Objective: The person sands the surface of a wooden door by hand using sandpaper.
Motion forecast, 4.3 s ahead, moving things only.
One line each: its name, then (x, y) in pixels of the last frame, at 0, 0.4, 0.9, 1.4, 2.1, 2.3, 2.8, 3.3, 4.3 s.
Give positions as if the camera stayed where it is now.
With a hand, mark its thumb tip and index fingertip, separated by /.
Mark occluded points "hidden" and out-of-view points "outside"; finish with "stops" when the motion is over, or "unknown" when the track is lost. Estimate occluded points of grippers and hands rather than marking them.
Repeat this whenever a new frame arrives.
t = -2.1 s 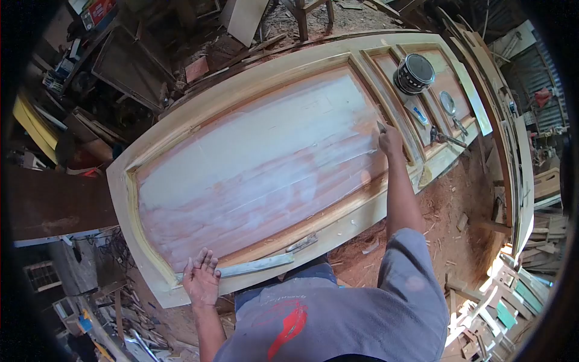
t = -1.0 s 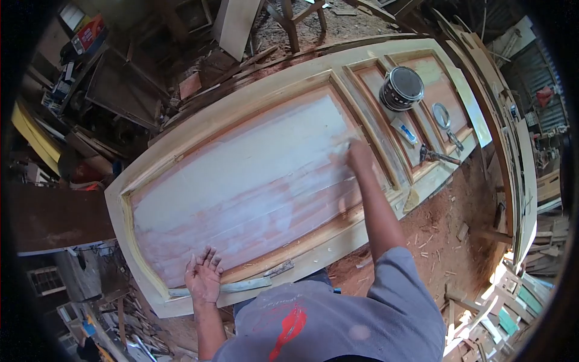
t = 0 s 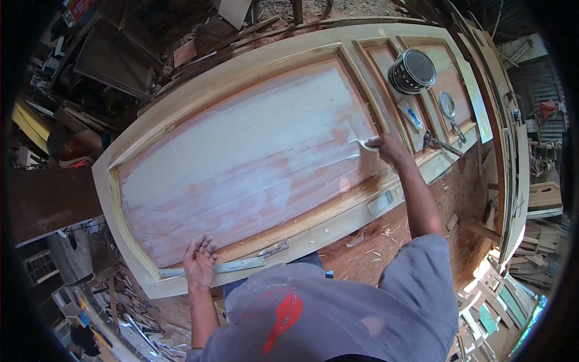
small flat putty scraper: (366, 145) (380, 159) (336, 177) (371, 169) (372, 166) (345, 179) (375, 157) (325, 187) (363, 151)
left hand: (191, 241)/(203, 236) (191, 236)/(204, 231) (193, 236)/(208, 232) (191, 242)/(205, 237) (189, 241)/(204, 237) (192, 238)/(207, 234) (185, 240)/(201, 235) (176, 239)/(191, 235) (175, 244)/(190, 238)
right hand: (381, 146)/(367, 143) (389, 169)/(383, 154) (337, 186)/(342, 176) (371, 172)/(371, 166) (369, 175)/(377, 163) (339, 190)/(350, 178) (377, 165)/(377, 161) (322, 197)/(325, 194) (361, 155)/(365, 156)

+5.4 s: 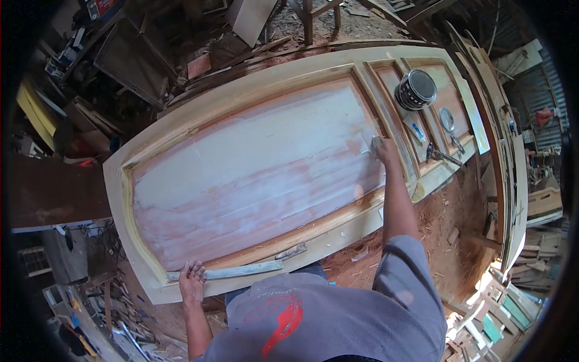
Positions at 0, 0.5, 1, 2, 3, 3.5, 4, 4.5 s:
small flat putty scraper: (375, 143) (323, 168) (367, 129) (378, 159) (364, 188) (389, 170) (357, 192) (268, 227)
left hand: (185, 263)/(193, 261) (203, 251)/(210, 249) (203, 263)/(212, 260) (207, 258)/(215, 253) (203, 257)/(212, 253) (197, 260)/(206, 257) (188, 257)/(200, 254) (166, 259)/(176, 257)
right hand: (375, 141)/(379, 145) (328, 172)/(327, 171) (363, 132)/(366, 132) (390, 163)/(378, 158) (363, 199)/(370, 186) (391, 172)/(390, 170) (355, 191)/(359, 196) (267, 237)/(271, 236)

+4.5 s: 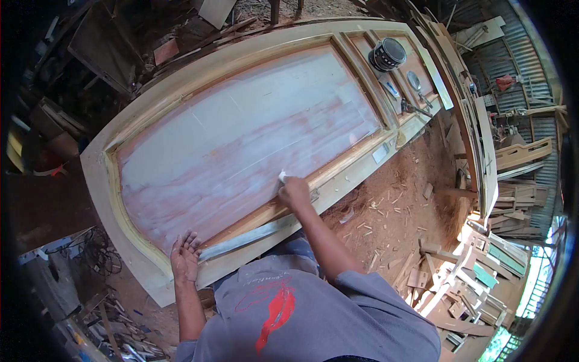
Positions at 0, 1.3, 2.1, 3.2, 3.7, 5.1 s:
small flat putty scraper: (282, 177) (367, 114) (366, 112) (185, 226) (302, 166) (308, 160)
left hand: (178, 236)/(188, 231) (210, 221)/(220, 216) (203, 225)/(213, 219) (133, 262)/(143, 258) (188, 270)/(178, 257) (195, 261)/(187, 250)
right hand: (283, 187)/(286, 186) (366, 120)/(367, 112) (365, 110)/(367, 114) (186, 237)/(188, 232) (299, 172)/(301, 161) (307, 162)/(311, 166)

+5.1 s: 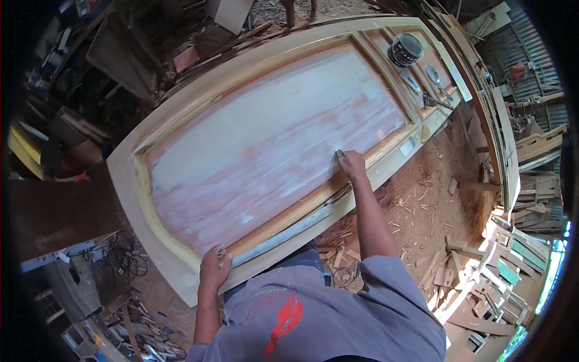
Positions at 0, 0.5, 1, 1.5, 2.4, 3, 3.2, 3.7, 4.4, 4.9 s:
small flat putty scraper: (340, 155) (247, 213) (201, 246) (374, 118) (392, 104) (373, 108) (345, 122) (240, 186) (327, 138) (389, 90)
left hand: (231, 257)/(222, 246) (195, 282)/(188, 271) (191, 281)/(185, 270) (218, 251)/(209, 244) (266, 199)/(255, 193) (257, 210)/(247, 204) (248, 223)/(239, 215) (201, 267)/(194, 258) (208, 258)/(200, 251) (274, 214)/(261, 208)
right hand: (340, 157)/(344, 161) (247, 221)/(253, 221) (207, 253)/(208, 249) (374, 122)/(372, 120) (390, 105)/(389, 106) (372, 109)/(376, 113) (346, 125)/(349, 128) (241, 195)/(244, 194) (329, 143)/(330, 144) (388, 88)/(392, 94)

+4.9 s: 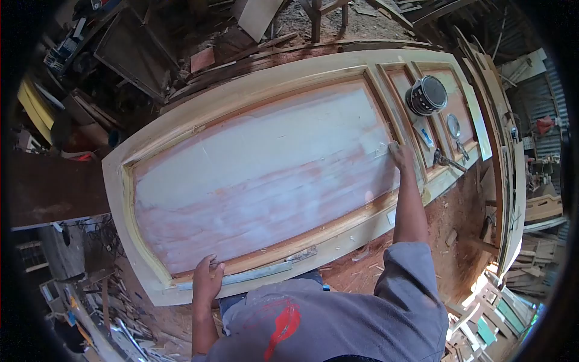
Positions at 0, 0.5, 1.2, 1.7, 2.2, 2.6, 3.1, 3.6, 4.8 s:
small flat putty scraper: (393, 147) (361, 158) (196, 218) (140, 241) (382, 150) (384, 136) (321, 164) (200, 204) (397, 151)
left hand: (222, 267)/(213, 257) (224, 267)/(216, 257) (166, 288)/(162, 279) (159, 291)/(155, 283) (211, 269)/(205, 260) (234, 258)/(225, 249) (209, 266)/(203, 257) (161, 285)/(157, 276) (259, 263)/(249, 255)
right hand: (392, 145)/(396, 151) (358, 158)/(364, 164) (195, 227)/(199, 226) (145, 247)/(147, 244) (383, 154)/(383, 152) (386, 139)/(385, 139) (320, 166)/(326, 171) (200, 214)/(204, 214) (401, 156)/(396, 147)

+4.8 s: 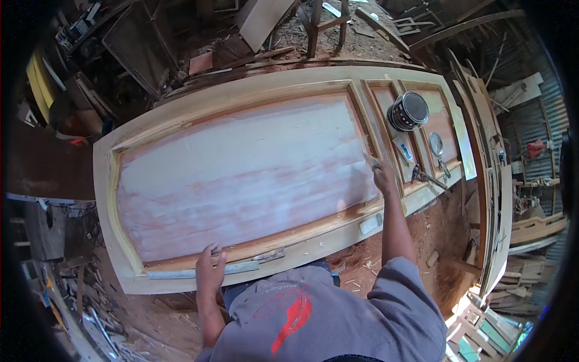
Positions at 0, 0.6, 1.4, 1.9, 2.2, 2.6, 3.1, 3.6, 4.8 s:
small flat putty scraper: (371, 161) (384, 158) (406, 168) (381, 146) (363, 148) (368, 165) (362, 152) (375, 197) (359, 145)
left hand: (223, 255)/(215, 246) (272, 260)/(260, 251) (292, 268)/(278, 261) (374, 228)/(364, 221) (364, 239)/(353, 234) (357, 244)/(345, 238) (341, 256)/(329, 251) (342, 245)/(331, 240) (337, 259)/(326, 255)
right hand: (375, 166)/(371, 158) (385, 164)/(385, 159) (410, 174)/(409, 167) (388, 152)/(381, 143) (372, 155)/(363, 143) (373, 170)/(369, 168) (372, 151)/(361, 148) (388, 196)/(376, 194) (369, 147)/(359, 139)

